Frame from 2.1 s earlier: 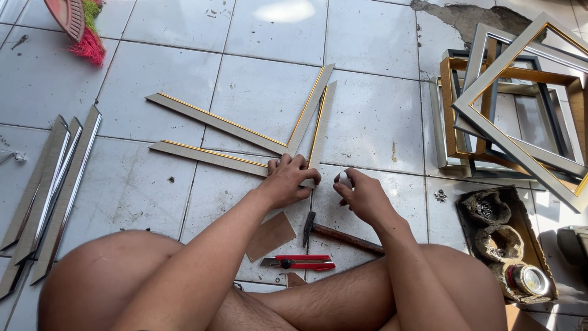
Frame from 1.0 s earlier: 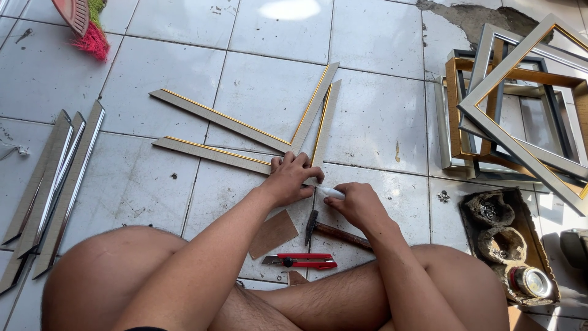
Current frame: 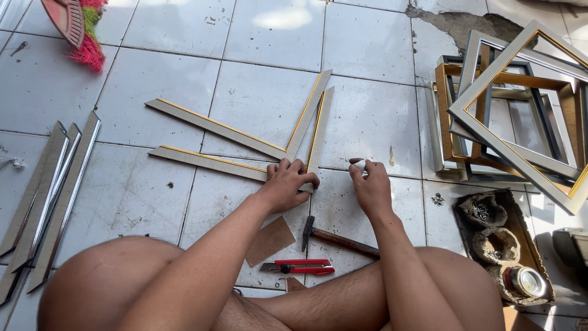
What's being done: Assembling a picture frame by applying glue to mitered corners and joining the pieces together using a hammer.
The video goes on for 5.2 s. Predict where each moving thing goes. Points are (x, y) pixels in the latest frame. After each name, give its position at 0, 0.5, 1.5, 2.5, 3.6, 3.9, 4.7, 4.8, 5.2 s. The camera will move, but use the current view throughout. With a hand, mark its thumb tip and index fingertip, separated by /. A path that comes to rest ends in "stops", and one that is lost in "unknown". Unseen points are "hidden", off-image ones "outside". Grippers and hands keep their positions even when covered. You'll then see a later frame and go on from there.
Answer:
L-shaped grey and gold frame half: (230, 167) (230, 167) (229, 168) (233, 179) (245, 96) (270, 75) (263, 83) (255, 84) (262, 81)
left hand: (306, 193)/(313, 187) (307, 192)/(314, 186) (312, 193)/(312, 185) (307, 186)/(299, 178) (293, 202)/(269, 163) (305, 213)/(313, 165) (302, 194)/(303, 171) stops
right hand: (353, 168)/(356, 163) (361, 176)/(377, 166) (331, 177)/(332, 180) (321, 174)/(317, 176) (319, 209)/(324, 204) (313, 203)/(318, 193) (306, 197)/(304, 181) (323, 200)/(322, 172) (355, 165)/(363, 154)

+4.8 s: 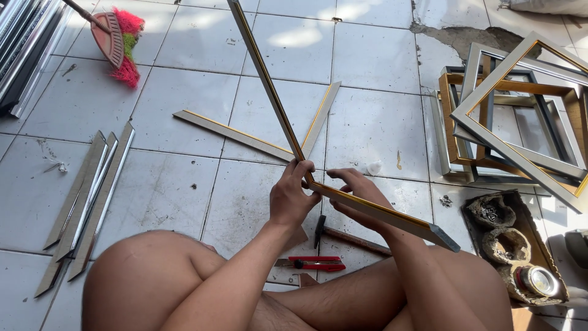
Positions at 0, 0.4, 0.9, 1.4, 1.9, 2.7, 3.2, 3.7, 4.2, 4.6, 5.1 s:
small white glue bottle: (373, 168) (361, 175) (343, 184) (348, 190) (348, 188) (350, 188) (351, 187) (353, 187) (352, 186) (364, 162) (381, 175)
L-shaped grey and gold frame half: (271, 92) (277, 88) (263, 97) (255, 113) (256, 110) (257, 109) (257, 108) (256, 109) (257, 108) (253, 113) (259, 114)
left hand: (314, 192)/(312, 171) (316, 193)/(316, 171) (317, 193)/(313, 174) (326, 198)/(313, 178) (328, 197)/(315, 177) (329, 198)/(316, 177) (329, 198)/(317, 176) stops
right hand: (334, 196)/(332, 170) (365, 167)/(372, 157) (338, 194)/(337, 184) (339, 197)/(338, 191) (340, 198)/(340, 193) (343, 197)/(343, 196) (343, 196)/(344, 196) (344, 195)/(345, 195) (343, 193)/(345, 194) (359, 165)/(361, 164) (378, 182)/(387, 168)

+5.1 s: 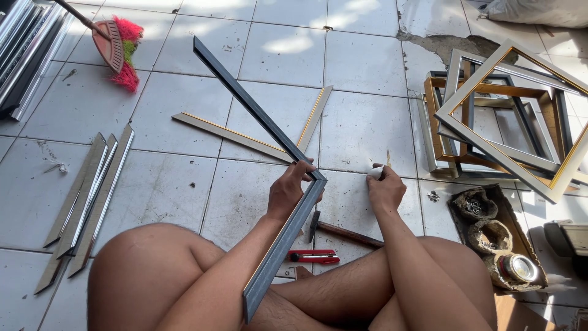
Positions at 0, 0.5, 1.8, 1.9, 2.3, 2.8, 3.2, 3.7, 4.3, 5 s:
L-shaped grey and gold frame half: (257, 112) (262, 109) (285, 128) (281, 130) (274, 131) (279, 127) (270, 131) (271, 133) (254, 130) (341, 150)
L-shaped grey and gold frame half: (234, 136) (234, 136) (234, 136) (234, 136) (234, 136) (234, 136) (234, 137) (223, 162) (253, 105) (253, 105)
left hand: (321, 189)/(312, 170) (324, 190)/(318, 171) (308, 162)/(294, 154) (308, 163)/(301, 160) (309, 164)/(302, 167) (294, 167)/(292, 156) (304, 181)/(291, 161) (298, 190)/(288, 167) (288, 154)/(288, 128) (309, 184)/(313, 164)
right hand: (371, 179)/(380, 165) (325, 170)/(332, 170) (351, 153)/(335, 163) (348, 152)/(333, 163) (347, 152)/(333, 166) (331, 164)/(314, 173) (332, 163)/(312, 173) (333, 163)/(313, 175) (345, 158)/(334, 171) (339, 163)/(323, 175)

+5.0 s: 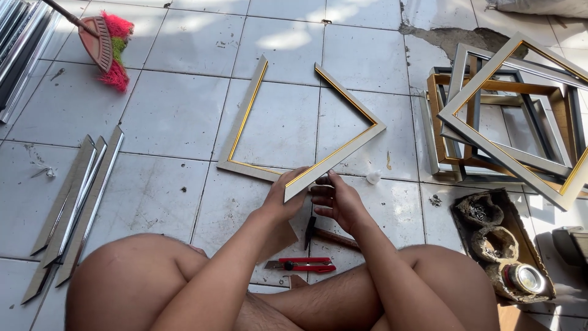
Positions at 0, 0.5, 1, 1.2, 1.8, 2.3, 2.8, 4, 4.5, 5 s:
small white glue bottle: (373, 176) (373, 176) (373, 176) (373, 176) (373, 176) (373, 176) (373, 176) (373, 176) (366, 174) (325, 205)
L-shaped grey and gold frame half: (338, 155) (347, 156) (327, 136) (325, 137) (323, 139) (322, 140) (322, 139) (308, 134) stops
L-shaped grey and gold frame half: (243, 109) (239, 111) (221, 122) (218, 126) (220, 128) (219, 128) (220, 127) (205, 136) stops
left hand: (304, 191)/(308, 170) (285, 192)/(295, 183) (292, 200)/(300, 189) (299, 204)/(301, 191) (305, 207)/(305, 195) (305, 207)/(304, 195) (305, 207)/(304, 196) (305, 201)/(313, 193) stops
right hand: (336, 169)/(319, 181) (331, 176)/(341, 171) (327, 187)/(335, 169) (327, 187)/(332, 174) (323, 191)/(330, 185) (320, 193)/(323, 197) (320, 194)/(323, 198) (330, 208)/(322, 200) (356, 178)/(359, 171) (325, 215)/(333, 209)

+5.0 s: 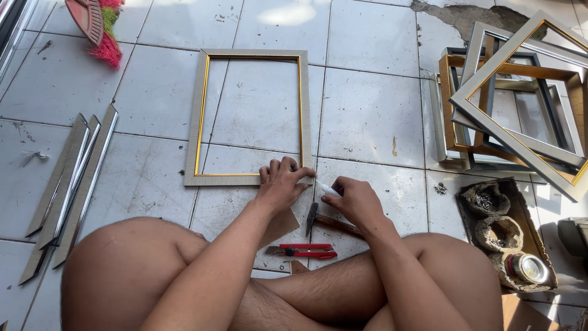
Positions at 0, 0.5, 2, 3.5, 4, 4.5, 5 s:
small white glue bottle: (328, 189) (326, 190) (334, 183) (368, 167) stops
L-shaped grey and gold frame half: (306, 114) (306, 113) (305, 114) (305, 113) (303, 116) (307, 113) (331, 109)
L-shaped grey and gold frame half: (197, 115) (196, 114) (196, 115) (195, 113) (195, 116) (199, 112) (232, 76)
left hand: (304, 183)/(311, 174) (304, 184)/(311, 175) (304, 184)/(311, 175) (304, 183)/(311, 177) (311, 183)/(308, 183) (297, 175)/(285, 169) (306, 176)/(299, 157)
right hand: (327, 200)/(335, 194) (323, 200)/(332, 195) (332, 189)/(338, 184) (330, 179)/(328, 183) (338, 163)/(330, 189) (340, 165)/(327, 176) (333, 171)/(329, 172)

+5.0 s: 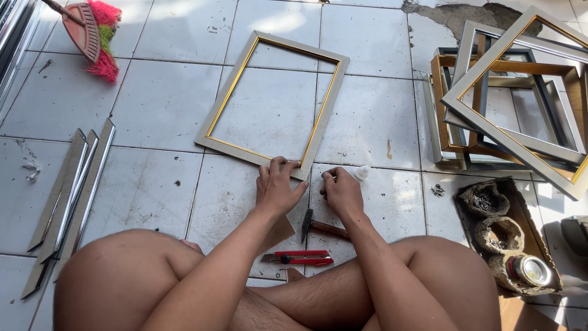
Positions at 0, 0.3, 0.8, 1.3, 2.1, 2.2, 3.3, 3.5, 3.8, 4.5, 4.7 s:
L-shaped grey and gold frame half: (325, 116) (315, 122) (284, 140) (247, 183) (213, 131) (208, 139) (177, 140) (178, 140) (177, 135) stops
L-shaped grey and gold frame half: (227, 87) (223, 82) (237, 66) (220, 91) (296, 78) (300, 96) (285, 111) (285, 111) (286, 105) (287, 109) (287, 110)
left hand: (303, 183)/(296, 164) (288, 180)/(276, 172) (214, 175)/(213, 164) (256, 106)/(239, 91) (326, 135)/(328, 108) (324, 158)/(328, 139) (293, 188)/(286, 167) (298, 183)/(292, 172) stops
right hand: (329, 177)/(326, 178) (328, 178)/(327, 180) (326, 179)/(324, 182) (324, 174)/(323, 192) (334, 157)/(330, 183) (337, 157)/(329, 181) (324, 184)/(319, 160) (322, 177)/(320, 157) (315, 172)/(310, 163) (312, 179)/(303, 173) (311, 180)/(303, 174)

